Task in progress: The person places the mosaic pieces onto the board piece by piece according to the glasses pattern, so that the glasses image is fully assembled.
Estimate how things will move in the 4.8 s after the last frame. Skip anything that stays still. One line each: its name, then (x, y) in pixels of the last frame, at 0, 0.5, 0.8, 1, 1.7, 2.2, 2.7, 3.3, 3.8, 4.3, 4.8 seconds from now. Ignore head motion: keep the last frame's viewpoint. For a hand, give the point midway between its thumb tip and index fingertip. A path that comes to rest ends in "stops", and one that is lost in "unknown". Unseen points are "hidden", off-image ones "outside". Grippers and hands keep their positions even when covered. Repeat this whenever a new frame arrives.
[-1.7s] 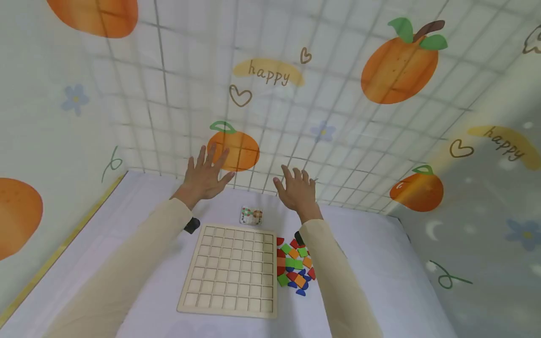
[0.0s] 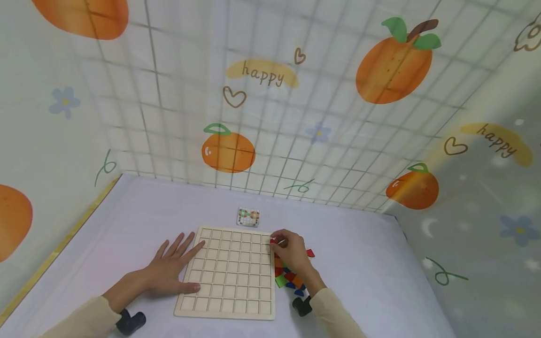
red quarter-circle tile: (274, 241) (270, 242) (268, 241) (267, 243) (265, 252) stops
orange square tile: (278, 263) (278, 263) (278, 263) (278, 263) (278, 263) (278, 263) (278, 263) (278, 263) (279, 261) (276, 255) (255, 248)
right hand: (269, 241) (267, 240) (266, 240) (266, 241) (262, 247) (261, 248) (266, 251) (273, 264) (276, 263) (271, 258) (252, 250)

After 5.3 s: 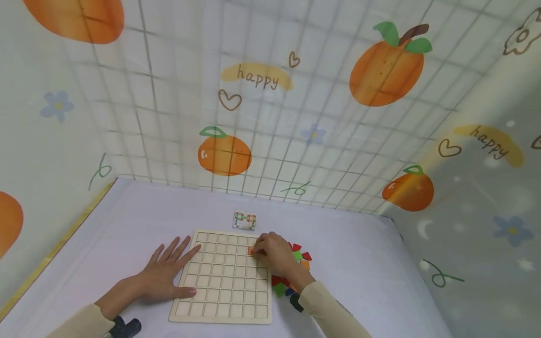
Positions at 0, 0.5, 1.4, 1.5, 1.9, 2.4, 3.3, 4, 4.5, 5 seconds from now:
red quarter-circle tile: hidden hidden (274, 252) (271, 247) (250, 247) (242, 250) stops
orange square tile: hidden hidden hidden hidden hidden hidden hidden (289, 257) (283, 257) (256, 258)
right hand: (250, 254) (264, 254) (270, 251) (268, 249) (251, 246) (239, 248) (268, 257) (284, 259) (279, 257) (250, 260)

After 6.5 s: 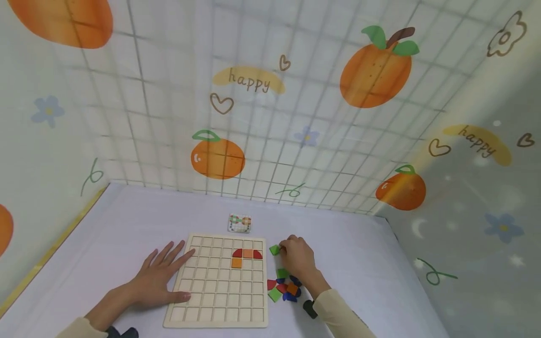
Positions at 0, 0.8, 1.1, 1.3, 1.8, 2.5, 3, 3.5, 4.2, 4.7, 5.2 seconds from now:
red quarter-circle tile: (282, 248) (267, 252) (248, 275) (242, 275) (236, 275) stops
orange square tile: (292, 289) (292, 289) (292, 289) (292, 289) (292, 289) (292, 289) hidden hidden (296, 285) (264, 279) (246, 275)
right hand: (278, 248) (261, 254) (246, 267) (241, 267) (234, 271) (233, 275) (252, 276) (277, 285) (289, 286) (260, 280) (242, 278)

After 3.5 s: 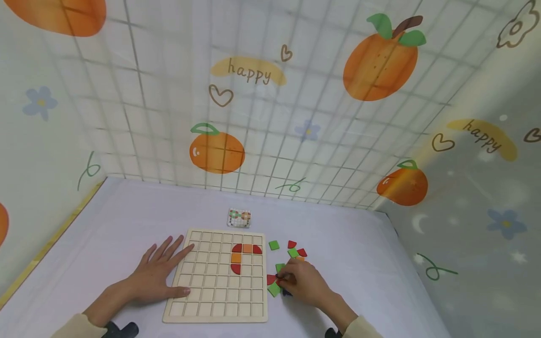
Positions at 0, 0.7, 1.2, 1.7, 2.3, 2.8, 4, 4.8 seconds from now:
orange square tile: hidden (296, 280) (264, 274) (245, 270) stops
red quarter-circle tile: (292, 244) (292, 244) (292, 244) (292, 244) (291, 245) (290, 246) (259, 269) (257, 270)
right hand: (277, 280) (289, 281) (259, 275) (242, 273) (270, 251) (285, 248) (252, 272) (254, 270)

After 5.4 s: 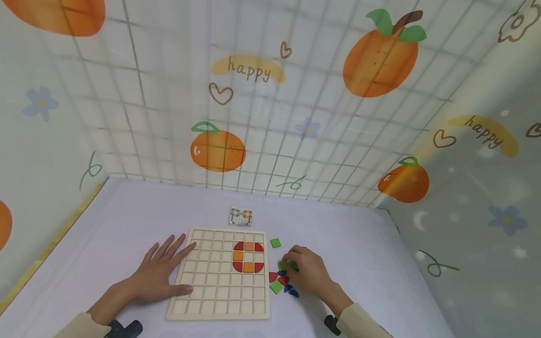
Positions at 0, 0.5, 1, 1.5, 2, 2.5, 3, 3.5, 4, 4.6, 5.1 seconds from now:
orange square tile: (303, 260) (304, 260) (302, 259) (268, 258) (259, 257) stops
blue semicircle tile: (288, 288) (288, 288) (288, 288) (288, 288) (288, 288) (288, 288) (288, 288) (288, 288) (298, 289) (289, 287) (261, 280)
right hand: (281, 264) (297, 260) (296, 259) (265, 260) (256, 261) (265, 263) (278, 278) (281, 288) (288, 293) (284, 289) (258, 276)

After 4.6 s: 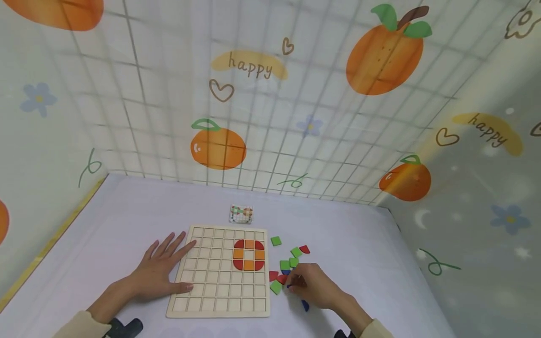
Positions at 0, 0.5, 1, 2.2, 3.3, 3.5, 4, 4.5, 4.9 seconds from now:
blue semicircle tile: (289, 285) (261, 278) (257, 278) stops
blue semicircle tile: (286, 272) hidden hidden (285, 273) (265, 286) (259, 290) stops
right hand: (284, 287) (258, 274) (253, 276) (284, 276) (260, 288) (255, 292) (255, 293) (251, 297) (256, 298)

